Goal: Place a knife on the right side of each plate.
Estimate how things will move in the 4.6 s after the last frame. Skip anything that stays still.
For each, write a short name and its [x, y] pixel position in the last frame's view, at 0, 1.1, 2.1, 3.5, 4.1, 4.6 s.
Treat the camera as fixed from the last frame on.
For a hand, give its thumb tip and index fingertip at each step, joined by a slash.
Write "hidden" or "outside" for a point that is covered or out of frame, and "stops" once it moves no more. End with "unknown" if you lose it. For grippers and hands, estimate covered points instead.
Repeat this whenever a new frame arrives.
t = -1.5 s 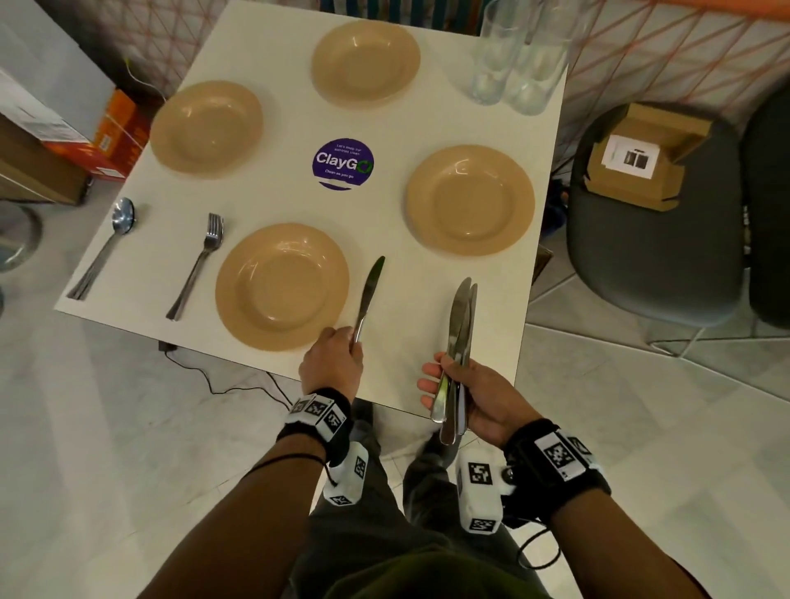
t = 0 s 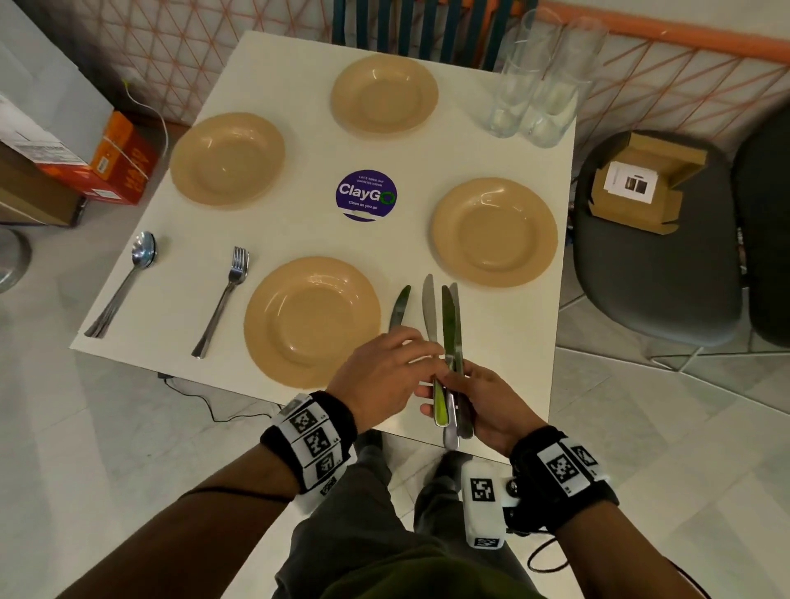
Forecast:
silver table knife: [434, 352] [451, 214] [493, 171] [502, 174] [490, 169] [490, 169]
silver table knife: hidden [530, 235] [542, 232] [538, 236] [509, 212] [429, 201]
silver table knife: [454, 361] [537, 244] [550, 249] [545, 253] [518, 227] [452, 216]
left hand: [410, 379]/[442, 366] [453, 214]/[466, 217] [492, 167]/[498, 168] [498, 167]/[503, 173] [497, 194]/[499, 195] [432, 208]/[430, 212]
right hand: [439, 369]/[424, 366] [521, 245]/[506, 251] [536, 255]/[523, 253] [534, 256]/[520, 253] [501, 237]/[493, 228] [428, 223]/[419, 223]

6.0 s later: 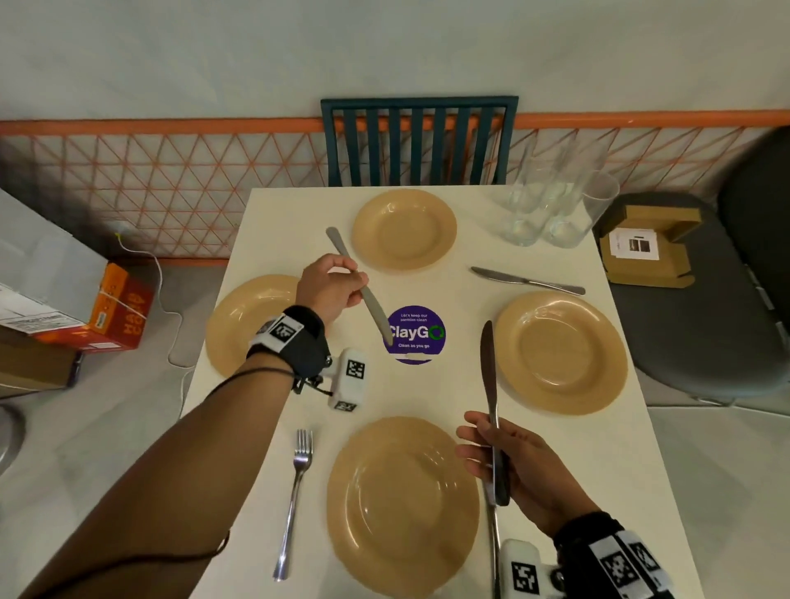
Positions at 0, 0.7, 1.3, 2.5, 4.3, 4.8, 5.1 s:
silver table knife: [360, 287] [343, 225] [345, 227] [343, 235] stops
silver table knife: [494, 411] [469, 392] [449, 388] [414, 387] hidden hidden hidden
left hand: [364, 277]/[356, 270] [347, 231]/[343, 227] [347, 227]/[345, 227] [380, 410]/[380, 400] unknown
right hand: [482, 422]/[465, 419] [438, 403]/[426, 403] [422, 394]/[410, 395] [394, 390]/[374, 397] unknown

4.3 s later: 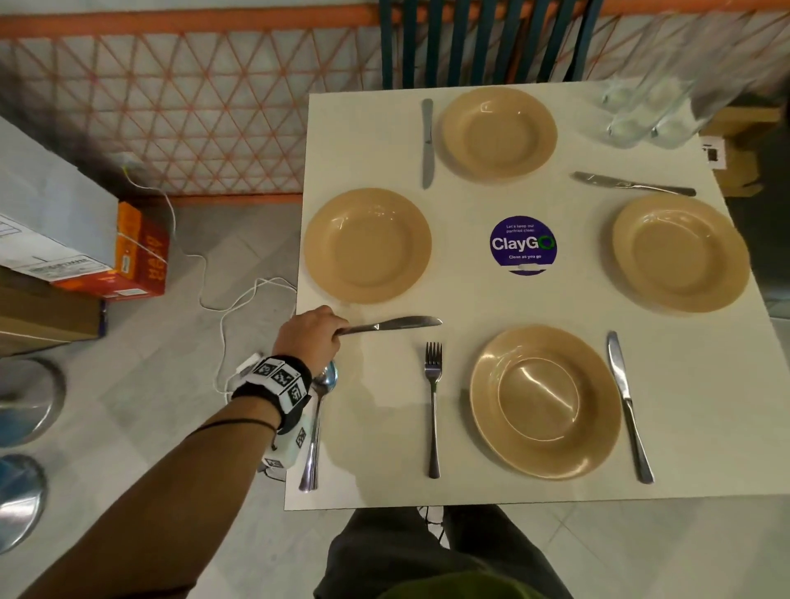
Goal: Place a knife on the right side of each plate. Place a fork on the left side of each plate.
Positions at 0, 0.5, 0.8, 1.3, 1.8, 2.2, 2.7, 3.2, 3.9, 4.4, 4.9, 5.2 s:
silver fork: hidden hidden hidden hidden hidden hidden hidden hidden [470, 412] [449, 404] [457, 407] [466, 391]
silver fork: [433, 408] [433, 408] [433, 408] [433, 408] [433, 408] [433, 408] [418, 401] [507, 406] [530, 431] [562, 461] [574, 460] [595, 459]

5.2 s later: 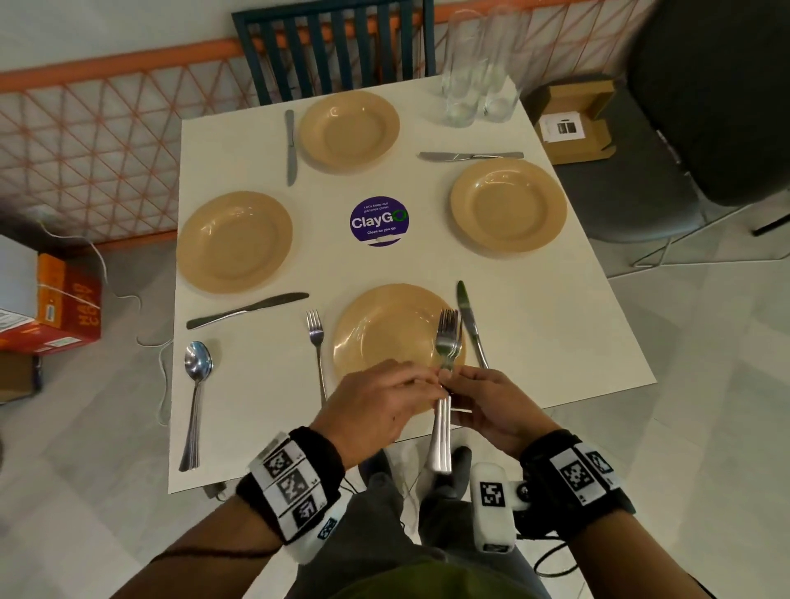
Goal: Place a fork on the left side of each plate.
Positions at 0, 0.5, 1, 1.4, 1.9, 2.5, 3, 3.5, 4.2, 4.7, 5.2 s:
silver fork: hidden [508, 392] [542, 293] [504, 276] [505, 283] [507, 279] [521, 268] stops
silver fork: hidden hidden hidden [592, 371] [613, 359] [608, 344] [595, 330] [541, 275] [387, 145] [411, 107] [414, 110]
silver fork: [444, 389] [528, 396] [565, 349] [606, 365] [631, 347] [626, 332] [617, 318] [566, 270] [496, 270] [552, 251] [570, 251]
left hand: [420, 406]/[443, 392] [510, 398]/[530, 402] [561, 291]/[572, 280] [513, 279]/[538, 268] [517, 278]/[536, 269] [524, 276]/[538, 268] [548, 268]/[557, 258] [547, 278]/[548, 282] [375, 123]/[373, 129] [413, 81]/[416, 84] [417, 93]/[410, 98]
right hand: [441, 372]/[427, 378] [518, 383]/[506, 384] [558, 335]/[544, 334] [601, 352]/[583, 354] [625, 333]/[603, 343] [623, 317]/[599, 332] [615, 305]/[592, 315] [557, 255]/[546, 264] [484, 254]/[474, 263] [542, 237]/[530, 250] [562, 268]/[565, 272]

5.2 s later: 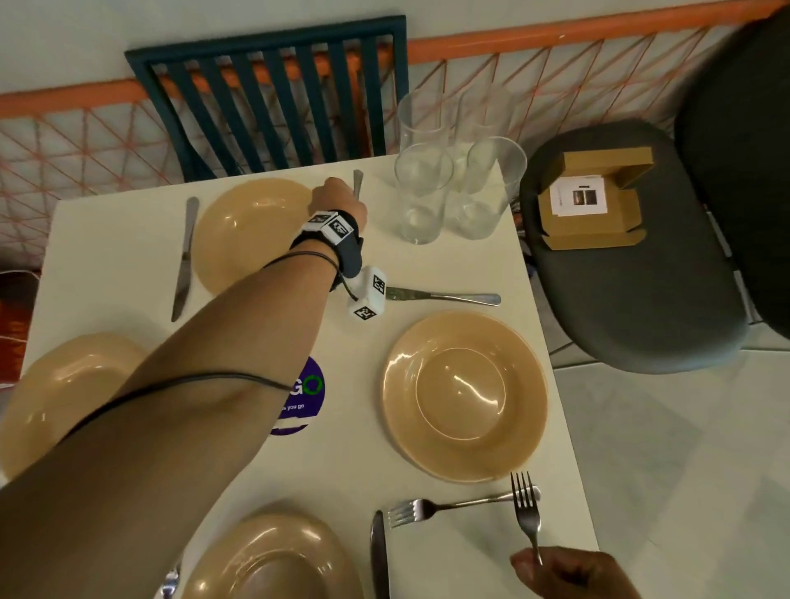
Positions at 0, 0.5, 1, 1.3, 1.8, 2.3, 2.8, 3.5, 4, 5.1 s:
silver fork: [533, 537] [536, 499] [537, 507] [503, 539] outside outside [49, 591] hidden hidden [97, 327]
left hand: [355, 203]/[349, 202] [358, 199]/[343, 191] [353, 197]/[337, 188] [366, 312]/[371, 306] outside/[337, 592] outside outside unknown
right hand: [514, 576]/[517, 586] [519, 536]/[515, 536] [521, 529]/[512, 529] [491, 532]/[475, 532] [343, 593]/[329, 597] outside outside unknown

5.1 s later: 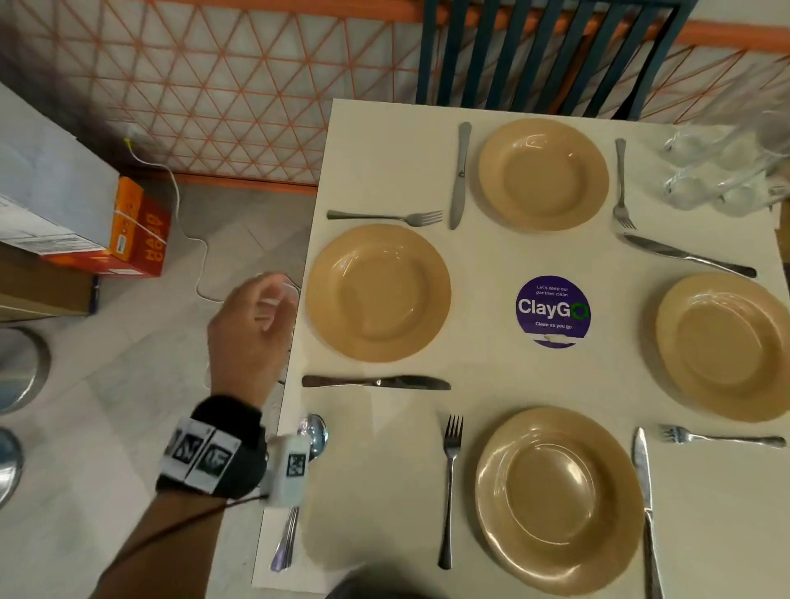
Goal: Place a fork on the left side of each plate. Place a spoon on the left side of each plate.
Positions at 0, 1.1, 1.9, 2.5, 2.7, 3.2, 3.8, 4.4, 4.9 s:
silver spoon: hidden hidden hidden [484, 571] [426, 514] [382, 425] [382, 417] stops
silver spoon: hidden hidden hidden hidden hidden hidden hidden [567, 571] outside
bunch of silver spoons: [299, 492] [325, 496] outside outside [507, 585] [520, 574] [508, 556] [580, 593] outside

